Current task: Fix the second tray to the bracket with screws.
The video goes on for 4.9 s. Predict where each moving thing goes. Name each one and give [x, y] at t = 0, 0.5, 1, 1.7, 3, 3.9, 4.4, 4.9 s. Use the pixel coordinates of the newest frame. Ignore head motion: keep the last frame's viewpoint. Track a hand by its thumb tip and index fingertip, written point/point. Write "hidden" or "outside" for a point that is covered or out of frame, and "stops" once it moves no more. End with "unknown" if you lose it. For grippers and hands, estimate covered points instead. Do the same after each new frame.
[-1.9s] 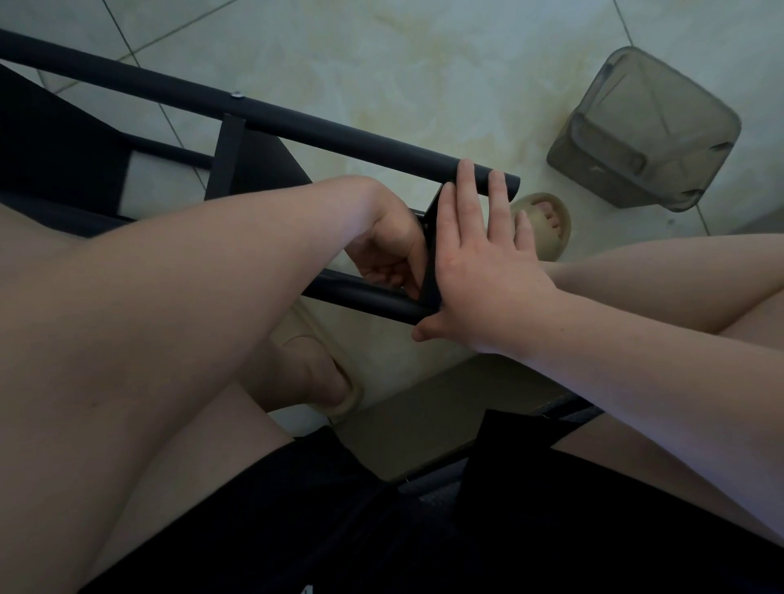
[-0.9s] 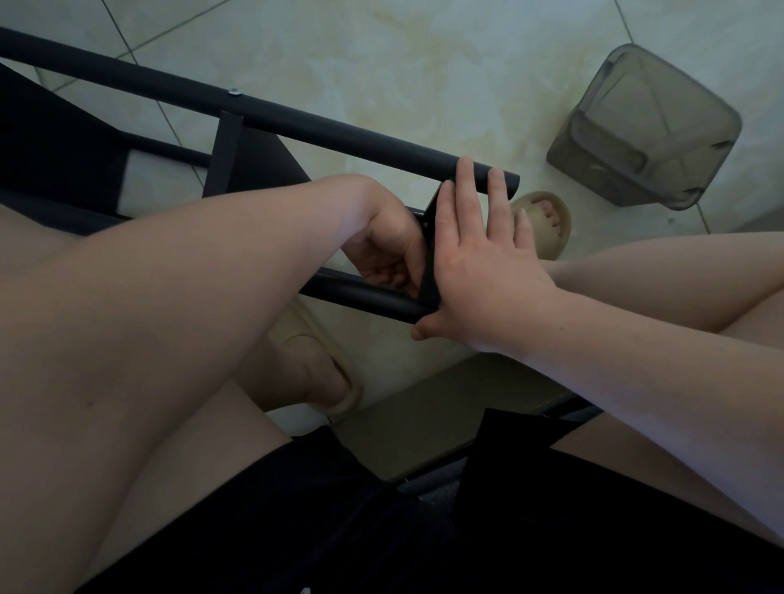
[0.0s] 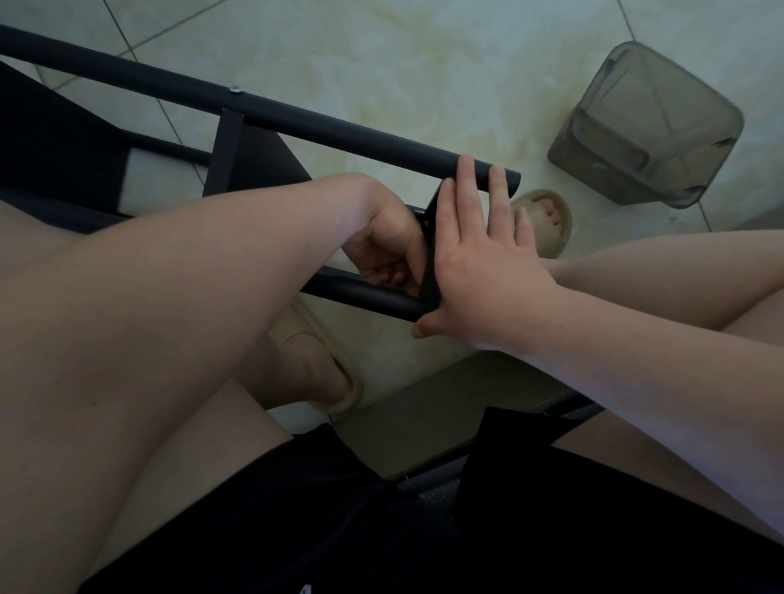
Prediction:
black metal tray rack: [238, 170] [237, 170] [238, 166] [200, 107] [277, 98] [253, 34] stops
left hand: [417, 290]/[423, 292] [415, 293]/[421, 293] [422, 273]/[430, 279] [307, 109]/[298, 87] outside outside [608, 89]/[574, 64] [591, 101]/[577, 110]
right hand: [401, 328]/[449, 174] [399, 327]/[449, 172] [403, 322]/[451, 167] [436, 100]/[423, 18] outside outside [630, 138]/[641, 114] [625, 181]/[621, 178]

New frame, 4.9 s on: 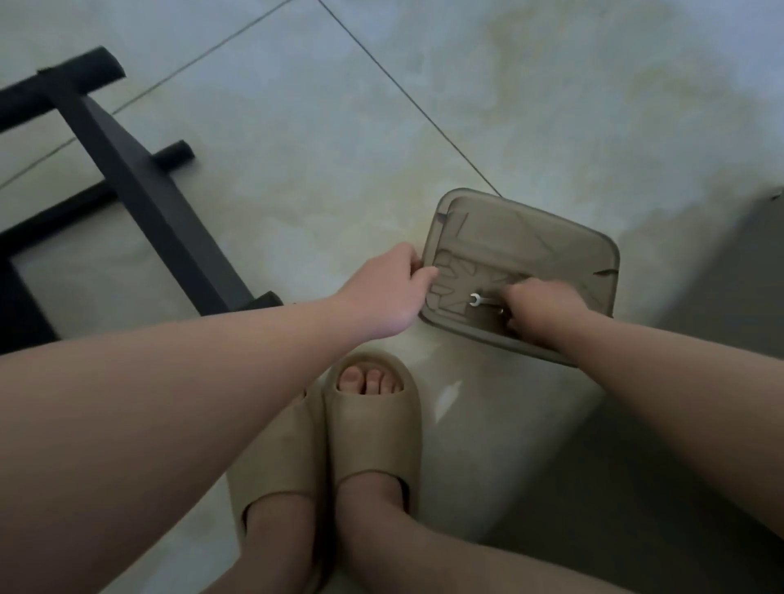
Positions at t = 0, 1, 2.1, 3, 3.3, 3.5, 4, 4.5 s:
black metal tray rack: [24, 300] [24, 300] outside outside outside outside outside outside
long silver screw: hidden hidden [231, 333] [246, 346] [242, 349] [239, 349] [223, 349] [223, 344]
left hand: [429, 263]/[416, 279] [76, 391]/[95, 373] [214, 286]/[228, 316] [220, 291]/[230, 323] [216, 295]/[228, 323] [216, 296]/[227, 323] [218, 294]/[229, 325] [220, 289]/[232, 324]
right hand: [514, 312]/[509, 304] [284, 246]/[262, 257] [255, 347]/[241, 336] [269, 361]/[265, 353] [258, 370]/[261, 362] [253, 369]/[259, 360] [231, 356]/[219, 348] [232, 355]/[224, 351]

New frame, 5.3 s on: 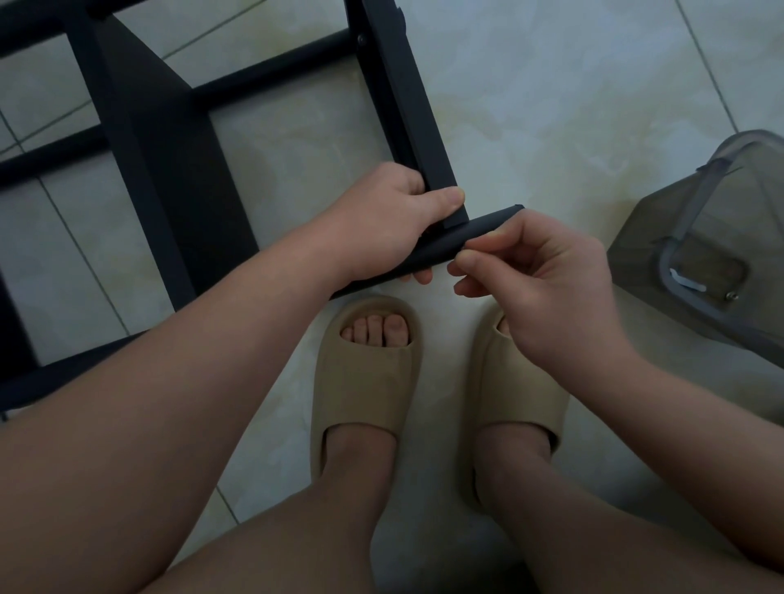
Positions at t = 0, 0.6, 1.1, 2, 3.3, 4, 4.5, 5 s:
black metal tray rack: [172, 178] [165, 176] [180, 171] [180, 171] [180, 171] [115, 144] [158, 146] [184, 111]
small silver nut: [731, 295] [731, 295] [731, 295] [731, 295] [683, 129] hidden hidden [406, 225]
left hand: [460, 193]/[443, 234] [452, 190]/[441, 215] [554, 127]/[529, 125] [726, 234]/[710, 245] [579, 78]/[595, 125] [413, 141]/[411, 176] [453, 188]/[430, 209] [396, 226]/[441, 219]
right hand: [460, 260]/[474, 261] [450, 241]/[498, 245] [606, 235]/[610, 188] outside [725, 136]/[731, 105] [450, 255]/[466, 220] [464, 300]/[493, 272] [458, 308]/[468, 117]

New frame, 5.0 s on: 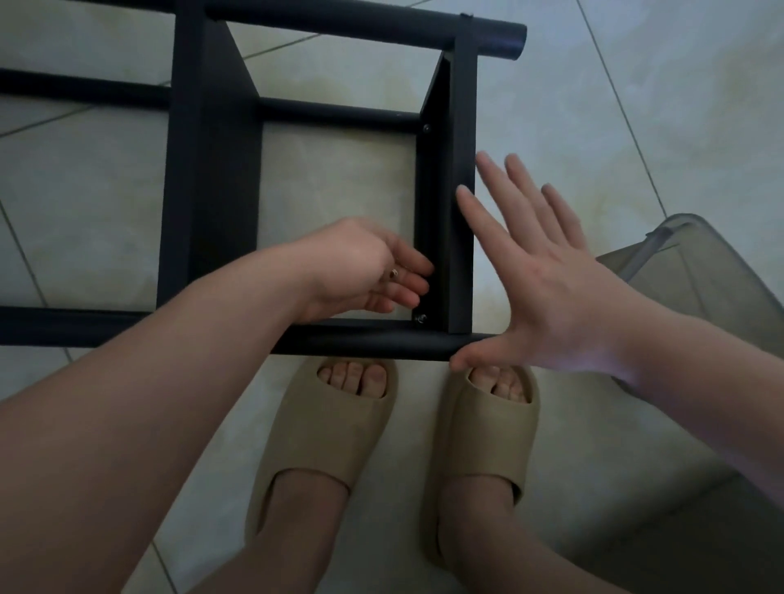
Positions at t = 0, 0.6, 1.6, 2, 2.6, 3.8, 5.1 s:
black metal tray rack: [211, 165] [220, 159] stops
left hand: [386, 278]/[430, 276] [431, 290]/[438, 305] [438, 326]/[444, 324] [440, 324]/[448, 324] [436, 321]/[448, 327] [432, 319]/[448, 320] [429, 319]/[445, 320]

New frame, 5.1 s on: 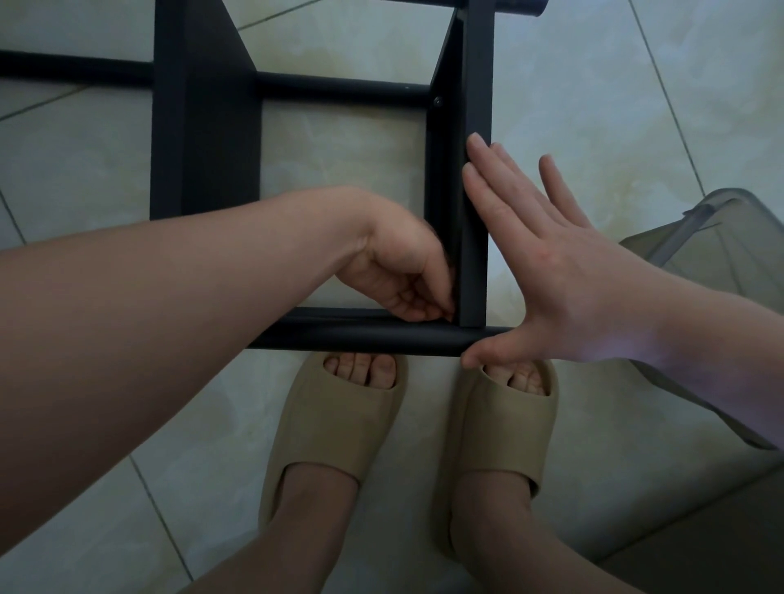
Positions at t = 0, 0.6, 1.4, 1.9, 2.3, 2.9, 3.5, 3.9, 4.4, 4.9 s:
left hand: [441, 309]/[458, 310] [445, 307]/[461, 312] [448, 308]/[457, 312] [447, 307]/[462, 312] [476, 275]/[466, 282] [467, 279]/[460, 277] [449, 299]/[459, 301] [442, 307]/[454, 309] stops
right hand: [456, 360]/[466, 169] [455, 357]/[465, 169] [455, 359]/[466, 169] [456, 358]/[467, 169] [456, 355]/[469, 169] [457, 356]/[471, 172] [458, 341]/[469, 160] [452, 358]/[463, 171] stops

